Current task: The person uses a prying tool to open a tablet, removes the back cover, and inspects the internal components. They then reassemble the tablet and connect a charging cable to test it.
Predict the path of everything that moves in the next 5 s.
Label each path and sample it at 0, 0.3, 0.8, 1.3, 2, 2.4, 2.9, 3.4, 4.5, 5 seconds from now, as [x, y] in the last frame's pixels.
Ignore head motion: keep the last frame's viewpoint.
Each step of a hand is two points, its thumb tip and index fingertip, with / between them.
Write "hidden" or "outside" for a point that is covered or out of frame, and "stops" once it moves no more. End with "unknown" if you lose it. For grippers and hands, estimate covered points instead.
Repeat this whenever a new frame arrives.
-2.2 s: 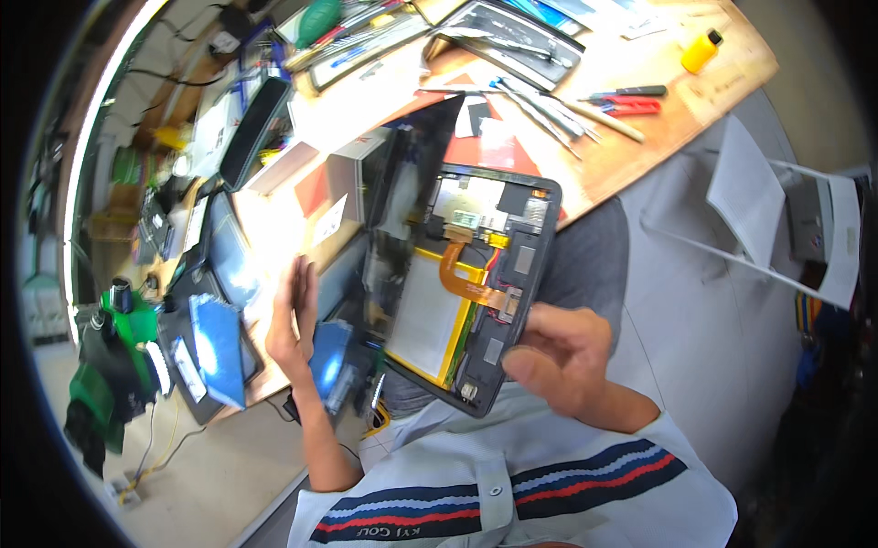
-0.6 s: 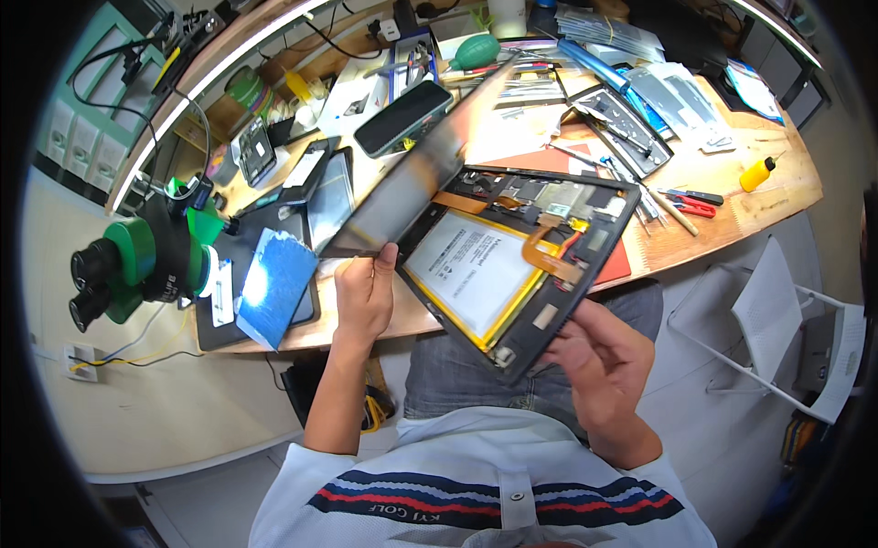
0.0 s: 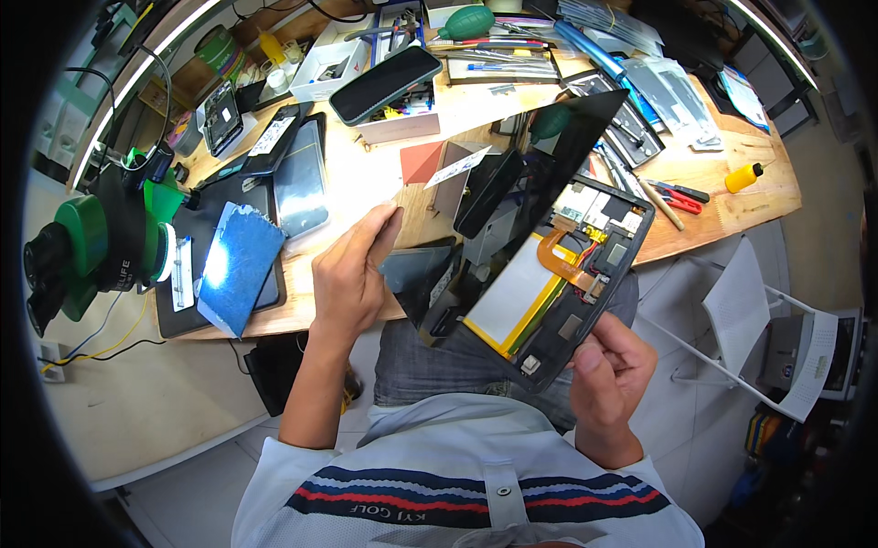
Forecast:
black tablet with loose screen panel: [521, 253] [522, 253] [494, 252] [491, 241] [505, 234] [501, 239] [501, 239] [501, 239] [501, 239] [511, 308]
left hand: [368, 247]/[390, 208] [371, 245]/[387, 207] [438, 286]/[411, 209] [397, 369]/[391, 356] [393, 372]/[382, 350] [405, 396]/[347, 362] [394, 406]/[373, 372] [377, 433]/[387, 399] [469, 376]/[470, 345] [341, 389]/[362, 320]
right hand: [580, 356]/[571, 297] [573, 362]/[569, 296] [645, 312]/[605, 300] [624, 268]/[609, 263] [648, 257]/[622, 248] [578, 333]/[622, 300] [573, 319]/[552, 307] [628, 313]/[623, 313] [590, 315]/[571, 300] [634, 361]/[611, 343]

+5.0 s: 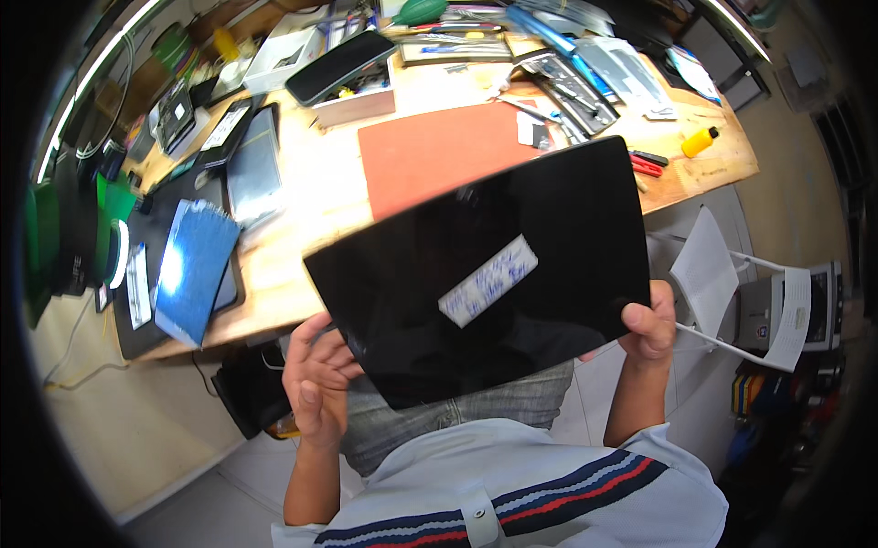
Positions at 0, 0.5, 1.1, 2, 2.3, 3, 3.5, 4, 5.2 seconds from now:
black tablet with loose screen panel: [487, 274] [358, 381] [312, 435] [351, 439] [352, 440] [349, 447] [341, 436] [317, 415] [341, 389]
left hand: [313, 387]/[328, 312] [264, 417]/[277, 391] [279, 429]/[281, 418] [338, 390]/[350, 389] [339, 393]/[351, 391] [330, 392]/[345, 388] [315, 402]/[328, 396] [254, 440]/[256, 422] [293, 428]/[279, 415]
right hand: [623, 318]/[594, 305] [472, 360]/[457, 362] [357, 474]/[344, 457] [339, 480]/[342, 474] [340, 483]/[342, 477] [338, 488]/[342, 483] [330, 470]/[334, 463] [366, 375]/[364, 372] [384, 322]/[379, 298]

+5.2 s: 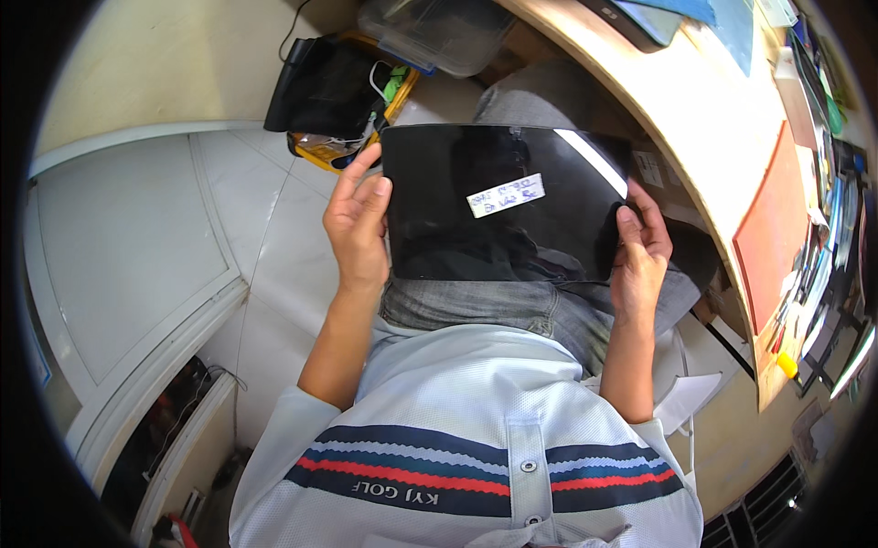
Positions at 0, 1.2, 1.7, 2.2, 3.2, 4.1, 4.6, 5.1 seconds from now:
black tablet with loose screen panel: [503, 203] [477, 218] [486, 215] [494, 216] [494, 216] [499, 219] [498, 219] [473, 217]
left hand: [388, 179]/[376, 146] [375, 174]/[358, 128] [386, 170]/[369, 126] [410, 163]/[383, 112] [422, 163]/[399, 115] [473, 167]/[450, 133] [508, 217]/[493, 147] [347, 150]/[370, 132]
right hand: [623, 208]/[628, 181] [601, 232]/[605, 193] [604, 248]/[599, 210] [592, 259]/[592, 213] [571, 271]/[570, 235] [572, 303]/[578, 228] [571, 295]/[575, 225] [549, 323]/[556, 231]

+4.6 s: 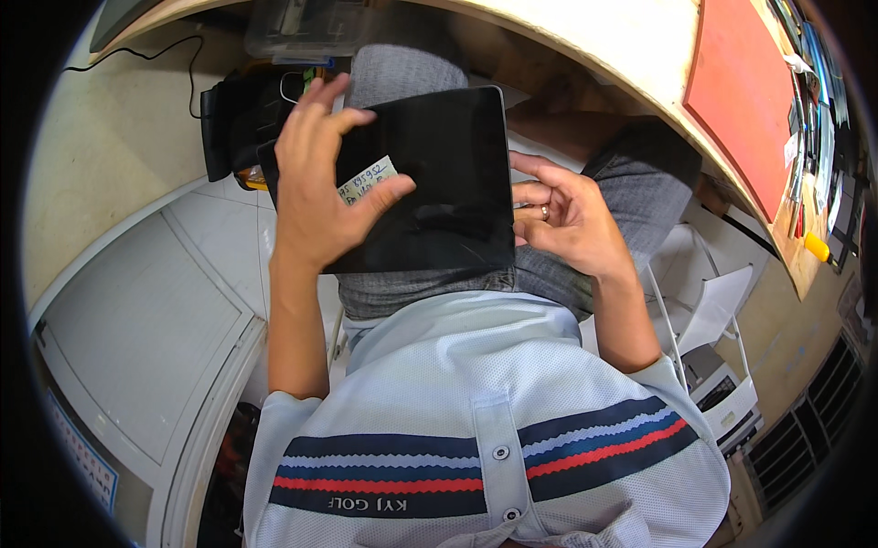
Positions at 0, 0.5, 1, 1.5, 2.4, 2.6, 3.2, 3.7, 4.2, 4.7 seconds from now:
black tablet with loose screen panel: [401, 185] [379, 193] [309, 229] [441, 231] [283, 309] [298, 302] [311, 323] [334, 299] [341, 308] [361, 288]
left hand: [408, 180]/[363, 117] [256, 178]/[278, 150] [251, 126]/[325, 86] [374, 409]/[175, 57] [271, 300]/[111, 82] [259, 310]/[120, 91] [288, 296]/[121, 104] [300, 288]/[180, 57] [300, 260]/[174, 58] [289, 278]/[172, 49]
right hand: [520, 236]/[498, 158] [477, 282]/[456, 175] [267, 436]/[106, 299] [199, 102]/[195, 8] [111, 186]/[135, 96] [87, 156]/[115, 67] [106, 180]/[120, 95] [86, 139]/[107, 67] [98, 179]/[95, 85] [106, 117]/[114, 46]

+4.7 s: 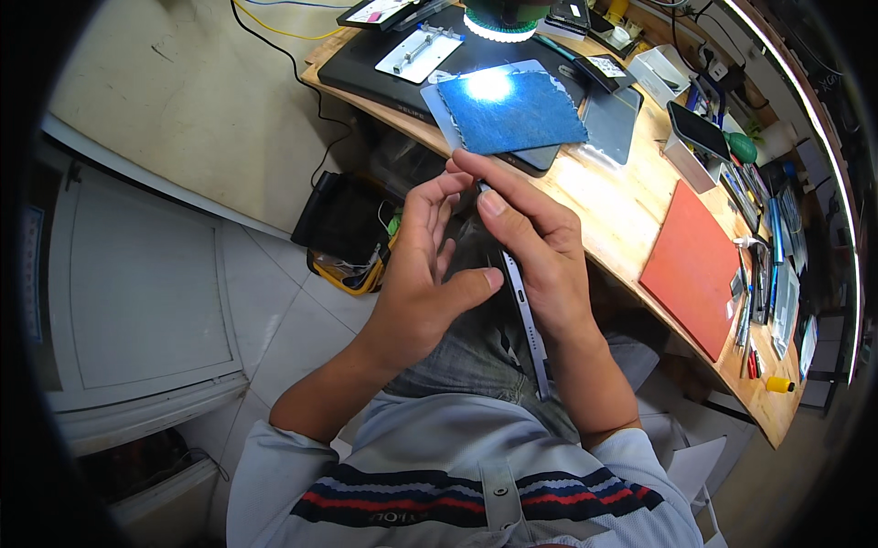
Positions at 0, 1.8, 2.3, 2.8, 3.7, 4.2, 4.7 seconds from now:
black tablet with loose screen panel: [513, 292] [641, 272] [641, 266] [645, 261] [642, 257] [650, 266] [656, 270]
small black pry card: [738, 282] [732, 289] [760, 254] [731, 264] [719, 248] [716, 244] [730, 275]
left hand: [492, 280]/[458, 178] [627, 268]/[659, 238] [630, 277]/[662, 241] [633, 271]/[680, 222] [635, 279]/[670, 236] [653, 268]/[668, 234] [663, 249]/[666, 234]
right hand: [487, 201]/[460, 162] [725, 285]/[732, 301] [750, 251]/[756, 259] [709, 264]/[719, 247] [698, 256]/[708, 237] [697, 254]/[699, 235] [706, 282]/[717, 262]

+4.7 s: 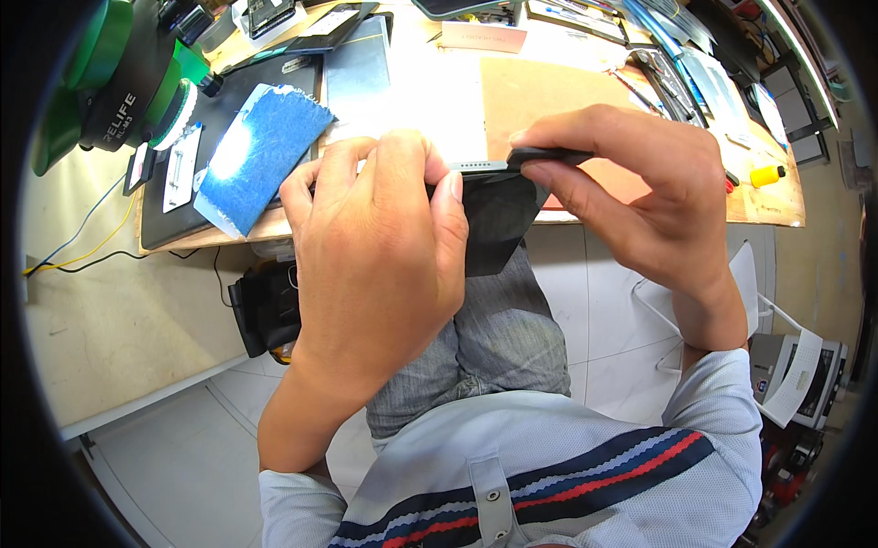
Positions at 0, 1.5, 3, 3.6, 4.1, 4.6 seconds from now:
black tablet with loose screen panel: [453, 216] [460, 222] [442, 276] [445, 272] [443, 264] [406, 239]
small black pry card: [546, 158] [554, 169] [595, 232] [566, 250] [561, 217] [558, 136]
left hand: [445, 184]/[432, 166] [453, 188]/[428, 178] [404, 272]/[394, 274] [452, 259]/[407, 262] [429, 265]/[392, 258] [424, 277]/[246, 163]
right hand: [547, 173]/[535, 140] [577, 179]/[562, 156] [590, 253]/[585, 227] [565, 262]/[561, 237] [557, 237]/[549, 203] [548, 149]/[543, 125]

